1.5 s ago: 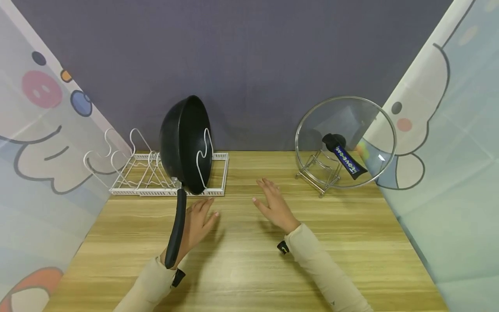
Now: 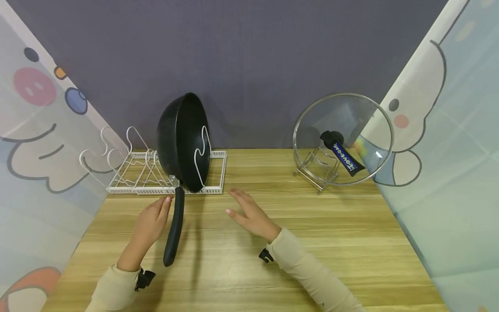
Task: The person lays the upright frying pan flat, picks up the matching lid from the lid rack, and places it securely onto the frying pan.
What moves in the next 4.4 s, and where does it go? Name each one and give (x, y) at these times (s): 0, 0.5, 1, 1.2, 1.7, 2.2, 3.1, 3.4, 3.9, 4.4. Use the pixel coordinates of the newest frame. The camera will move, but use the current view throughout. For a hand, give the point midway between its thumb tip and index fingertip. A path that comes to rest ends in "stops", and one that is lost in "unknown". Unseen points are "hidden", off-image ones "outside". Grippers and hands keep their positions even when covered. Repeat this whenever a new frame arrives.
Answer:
left hand: (165, 199) (166, 193) (168, 193) (171, 194) (179, 193) (182, 194) (185, 196) stops
right hand: (225, 203) (213, 210) (202, 218) (197, 221) (183, 230) (171, 239) (162, 225) stops

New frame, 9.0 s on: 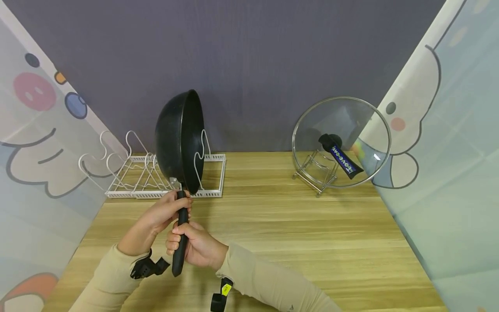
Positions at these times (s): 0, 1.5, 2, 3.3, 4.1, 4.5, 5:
black frying pan: (179, 143) (175, 136) (175, 134) (170, 127) (169, 124) (169, 122) (166, 118)

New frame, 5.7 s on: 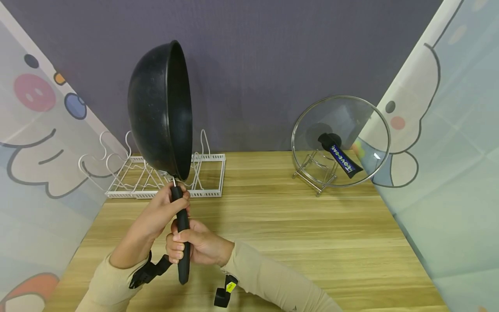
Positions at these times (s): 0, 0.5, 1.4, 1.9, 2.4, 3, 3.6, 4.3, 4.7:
black frying pan: (161, 112) (159, 107) (162, 102) (172, 107) (177, 108) (183, 111) (192, 114) (200, 122) (204, 124)
left hand: (183, 202) (183, 201) (189, 200) (197, 204) (202, 203) (209, 201) (215, 205) (219, 209) (221, 210)
right hand: (169, 242) (170, 243) (176, 245) (183, 247) (189, 246) (197, 245) (203, 247) (207, 248) (209, 249)

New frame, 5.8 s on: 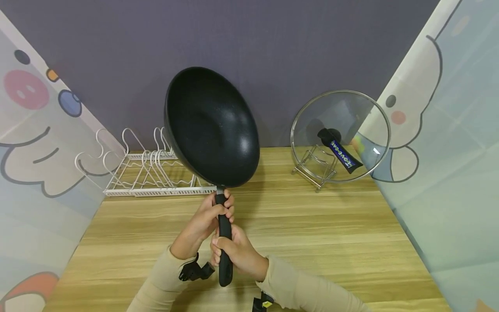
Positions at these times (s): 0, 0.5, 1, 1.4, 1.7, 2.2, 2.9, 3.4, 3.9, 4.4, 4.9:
black frying pan: (212, 128) (214, 130) (215, 132) (218, 133) (220, 135) (225, 136) (229, 138) (228, 141) (232, 144) (236, 146) (235, 147)

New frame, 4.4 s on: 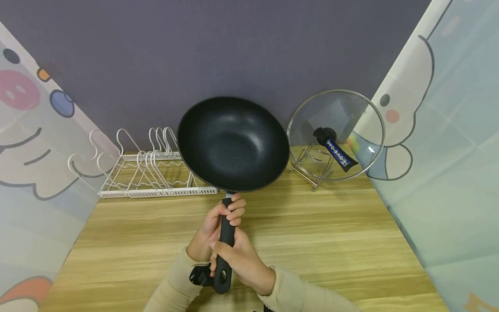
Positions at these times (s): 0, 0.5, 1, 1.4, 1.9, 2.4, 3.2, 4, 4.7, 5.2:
black frying pan: (233, 146) (231, 147) (234, 150) (236, 151) (237, 154) (237, 158) (240, 163) (242, 166) (245, 168) (247, 168)
left hand: (230, 209) (226, 209) (226, 211) (226, 213) (224, 216) (221, 219) (221, 224) (221, 229) (222, 231) (225, 232)
right hand: (207, 248) (204, 248) (203, 251) (205, 252) (234, 279) (268, 230) (300, 146) (289, 136) (289, 139) (290, 142)

